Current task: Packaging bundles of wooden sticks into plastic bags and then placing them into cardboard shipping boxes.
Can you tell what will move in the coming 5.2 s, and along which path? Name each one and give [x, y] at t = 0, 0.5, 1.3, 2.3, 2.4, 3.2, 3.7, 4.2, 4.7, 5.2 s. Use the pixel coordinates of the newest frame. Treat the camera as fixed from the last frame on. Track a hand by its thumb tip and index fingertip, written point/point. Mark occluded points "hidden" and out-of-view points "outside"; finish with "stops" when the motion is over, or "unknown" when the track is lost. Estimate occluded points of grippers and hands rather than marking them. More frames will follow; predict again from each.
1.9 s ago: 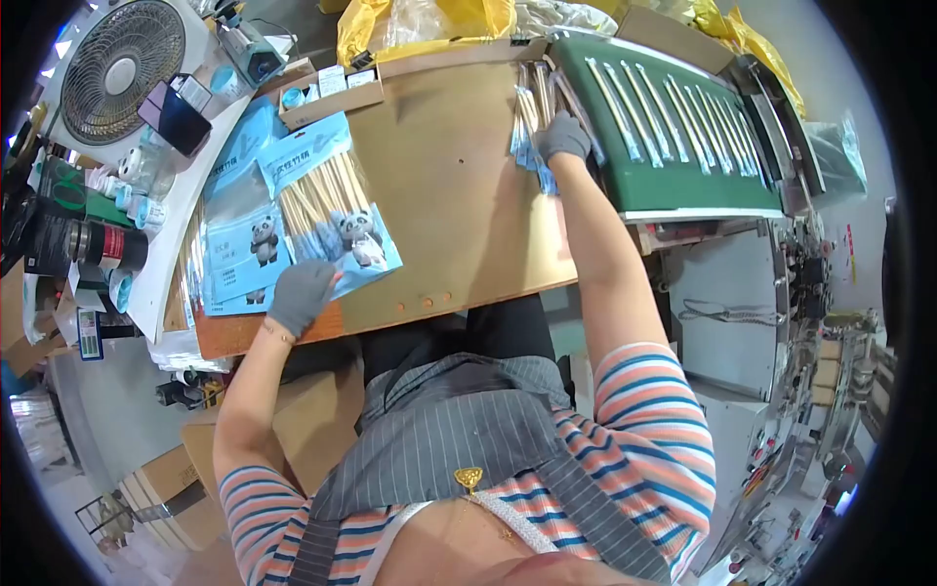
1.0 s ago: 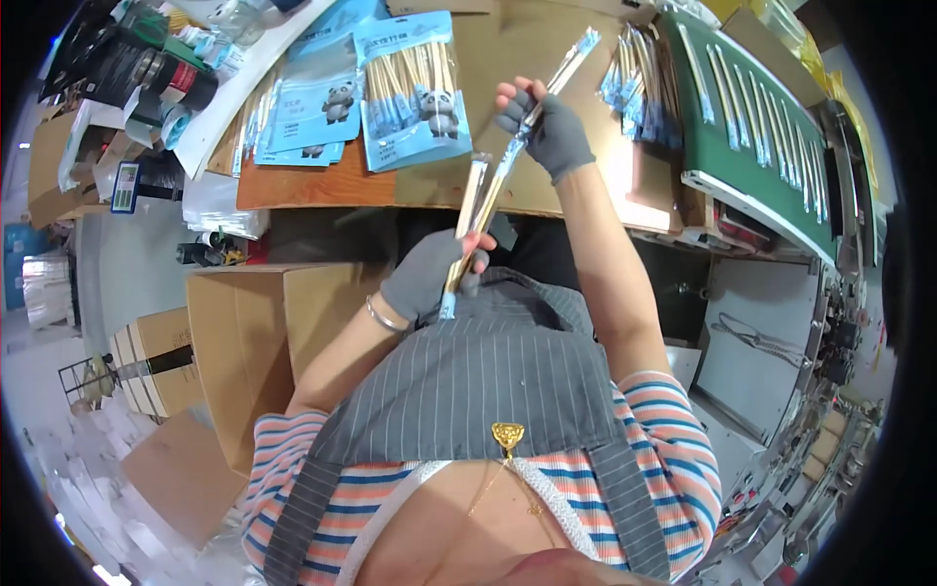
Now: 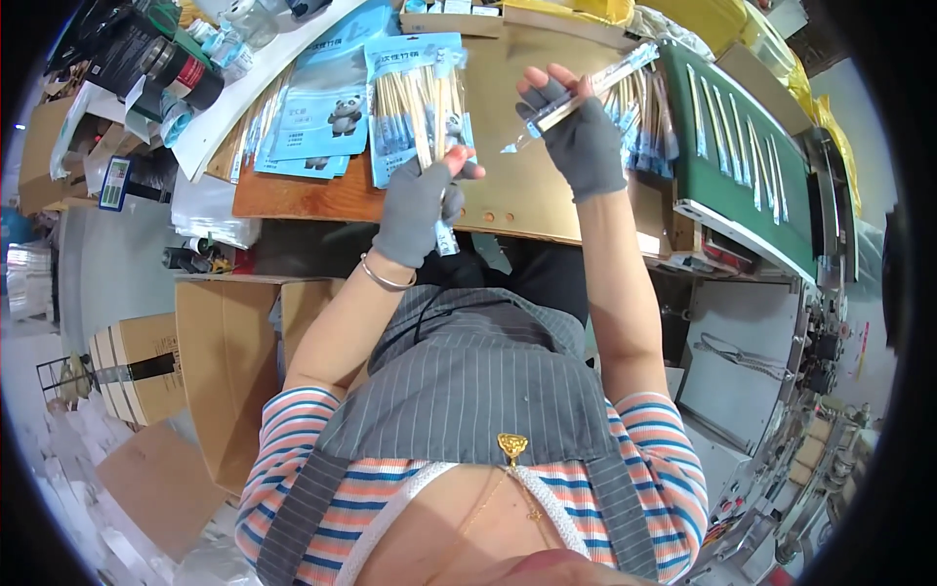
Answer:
few wrapped chopstick pairs: [433, 139] [489, 126] [499, 115] [496, 152] [505, 155] [546, 188] [558, 142] [597, 123] outside hidden
pair of wooden chopsticks: [581, 95] [570, 107] hidden [622, 147] [643, 117] [624, 128] [796, 271] hidden hidden hidden
left hand: [458, 153]/[471, 159] [515, 151]/[520, 158] [520, 146]/[523, 169] [495, 174]/[489, 209] [500, 177]/[494, 214] [523, 197]/[513, 248] [524, 152]/[519, 193] [579, 128]/[576, 143] outside outside
right hand: [589, 79]/[550, 70] [593, 71]/[553, 93] [568, 196]/[568, 177] [611, 95]/[588, 89] [637, 75]/[606, 65] [604, 105]/[575, 104] [829, 264]/[823, 254] [788, 392]/[787, 386] [759, 439]/[761, 449] [627, 117]/[664, 94]

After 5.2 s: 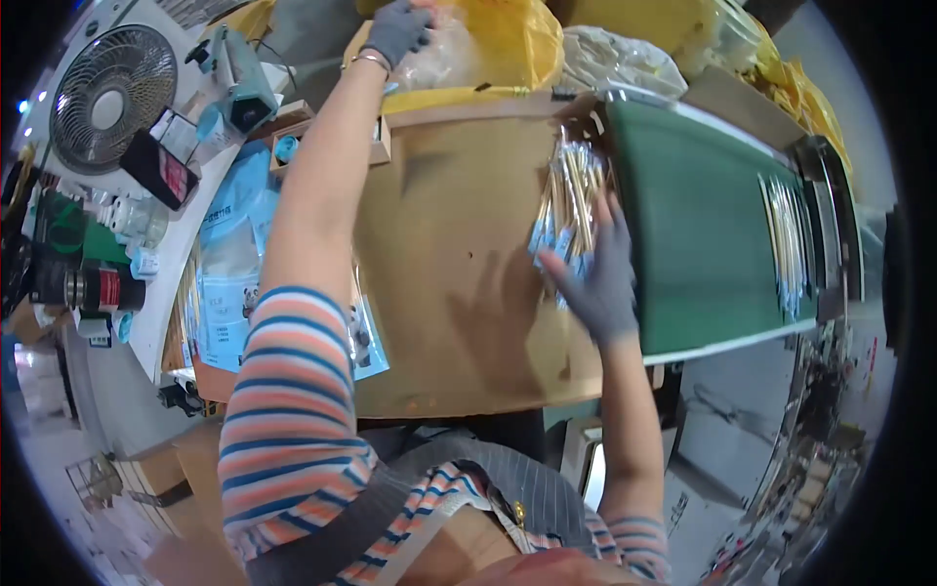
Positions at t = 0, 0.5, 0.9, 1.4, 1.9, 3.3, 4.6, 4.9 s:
bundle of wrapped chopsticks: [571, 217] [551, 240] [483, 274] [394, 464] [375, 479] [349, 494] [382, 477] [357, 488]
blue panda plastic bag: [234, 271] [234, 271] [234, 271] [234, 271] [234, 271] [234, 271] [250, 279] [227, 303]
small bunch of wrapped chopsticks: hidden hidden hidden hidden hidden [311, 376] [393, 445] [374, 454]
left hand: [432, 17]/[433, 19] [542, 195]/[529, 208] [499, 269]/[477, 206] [441, 442]/[456, 411] [208, 280]/[207, 281] [298, 392]/[277, 367] [249, 300]/[248, 296] [241, 291]/[239, 292]
right hand: [562, 259]/[615, 206] [565, 213]/[603, 217] [497, 246]/[497, 214] [388, 427]/[402, 341] [399, 399]/[402, 400] [349, 411]/[346, 358] [392, 387]/[393, 386] [362, 411]/[363, 349]

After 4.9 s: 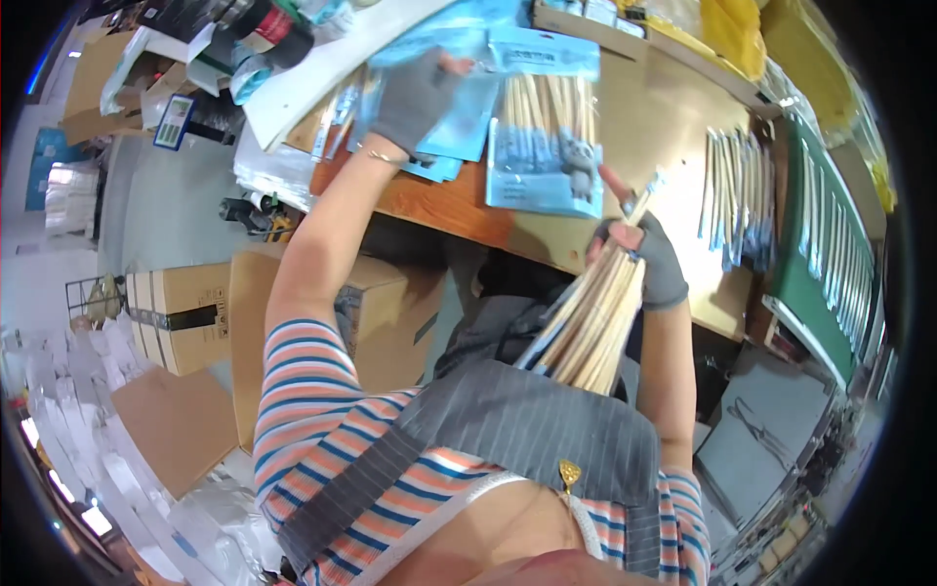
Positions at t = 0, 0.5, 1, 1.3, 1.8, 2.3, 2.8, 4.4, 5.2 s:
bundle of wrapped chopsticks: [596, 312] [589, 333] [626, 348] [690, 274] [706, 215] [613, 56] [538, 106] hidden hidden
blue panda plastic bag: [447, 81] [592, 148] [647, 315] [692, 271] [722, 197] [607, 56] [540, 110] hidden hidden
small bunch of wrapped chopsticks: [578, 293] [563, 321] hidden hidden hidden hidden hidden hidden hidden
left hand: [472, 76]/[453, 82] [623, 203]/[611, 196] [614, 384]/[597, 368] [697, 233]/[702, 190] [693, 88]/[662, 56] [570, 16]/outside [501, 190]/[507, 163] [298, 310]/[296, 308] [673, 175]/[652, 160]
right hand: [617, 228]/[601, 179] [603, 251]/[590, 200] [615, 370]/[617, 361] [780, 307]/[787, 297] [808, 164]/[806, 171] [710, 63]/[708, 70] [559, 124]/[612, 124] [602, 242]/[626, 221] [828, 235]/[832, 238]

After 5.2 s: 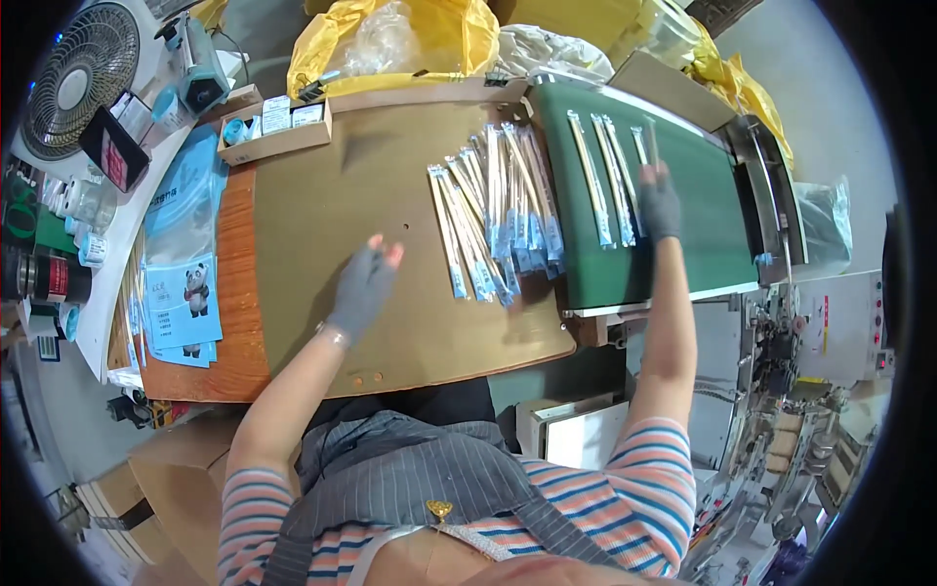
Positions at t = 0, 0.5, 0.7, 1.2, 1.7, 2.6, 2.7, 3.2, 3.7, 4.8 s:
bundle of wrapped chopsticks: [495, 209] [487, 217] [428, 246] [403, 255] [359, 298] [332, 447] [328, 449] [353, 465] [384, 450] [407, 418]
blue panda plastic bag: [183, 242] [183, 242] [183, 242] [183, 242] [183, 242] [193, 253] [177, 245] [253, 264] [292, 291] [380, 362]
left hand: [399, 252]/[385, 240] [456, 184]/[440, 192] [431, 199]/[431, 217] [409, 214]/[409, 214] [389, 322]/[368, 246] [178, 292]/[174, 291] [175, 288]/[170, 291] [270, 327]/[265, 325] [356, 330]/[344, 312] [403, 407]/[399, 381]
right hand: [652, 180]/[664, 176] [476, 179]/[521, 184] [434, 207]/[446, 215] [401, 212]/[403, 224] [348, 334]/[359, 227] [319, 363]/[324, 371] [318, 368]/[316, 370] [342, 380]/[328, 359] [366, 370]/[347, 338] [500, 332]/[491, 329]

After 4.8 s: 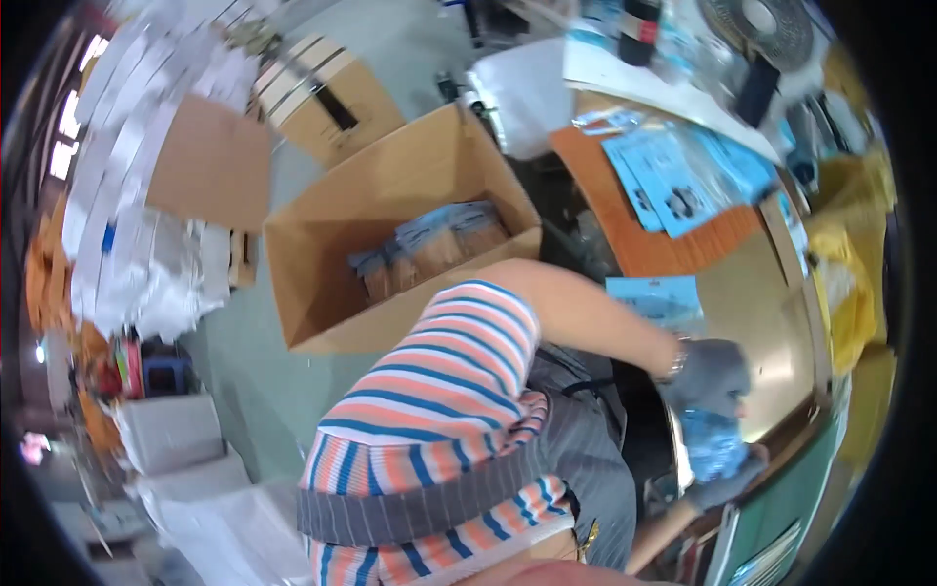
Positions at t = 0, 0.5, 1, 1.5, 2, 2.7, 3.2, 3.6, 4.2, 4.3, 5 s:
bundle of wrapped chopsticks: [703, 418] [729, 312] [695, 339] [482, 172] hidden hidden hidden hidden hidden hidden hidden
blue panda plastic bag: [685, 374] [732, 303] [695, 346] [467, 195] [444, 211] hidden hidden hidden hidden hidden hidden
left hand: [727, 413]/[730, 401] [732, 249]/[731, 241] [682, 271]/[644, 322] [436, 184]/[472, 200] [449, 187]/[452, 196] [741, 319]/[748, 305] [736, 335]/[743, 318] [730, 308]/[734, 286] [730, 310]/[734, 289] [730, 311]/[734, 290] [729, 317]/[734, 297]
right hand: [750, 449]/[749, 443] [818, 295]/[813, 301] [739, 378]/[737, 362] [688, 381]/[704, 345] [663, 348]/[671, 333] [663, 363]/[703, 370] [660, 362]/[702, 370] [661, 362]/[703, 369] [662, 367]/[702, 372] [661, 367]/[702, 373] [710, 368]/[743, 380]

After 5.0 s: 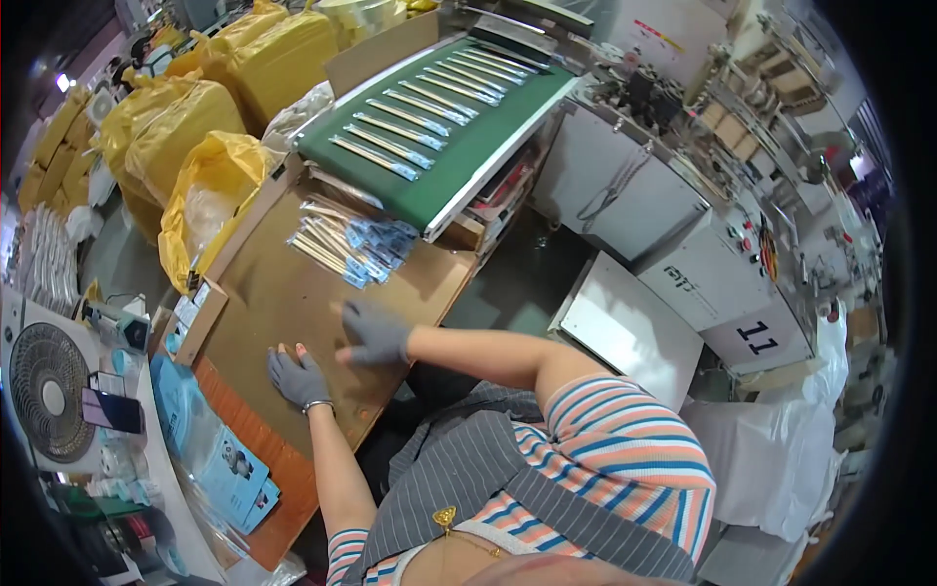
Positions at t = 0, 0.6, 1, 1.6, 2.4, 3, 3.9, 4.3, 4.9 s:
bundle of wrapped chopsticks: [351, 242] [316, 292] [307, 304] [307, 304] [307, 304] [307, 304] [315, 289] [306, 311] [280, 348]
left hand: [298, 347]/[279, 347] [296, 329]/[280, 327] [300, 327]/[277, 327] [295, 331]/[270, 333] [295, 323]/[272, 324] [298, 334]/[273, 331] [302, 305]/[283, 315] [278, 287]/[291, 288] [309, 364]/[275, 336]
right hand: [346, 359]/[336, 304] [322, 267]/[325, 249] [408, 310]/[404, 292] [402, 321]/[401, 304] [402, 319]/[403, 298] [424, 174]/[425, 142] [323, 225]/[328, 197] [287, 292]/[293, 289] [272, 378]/[253, 322]

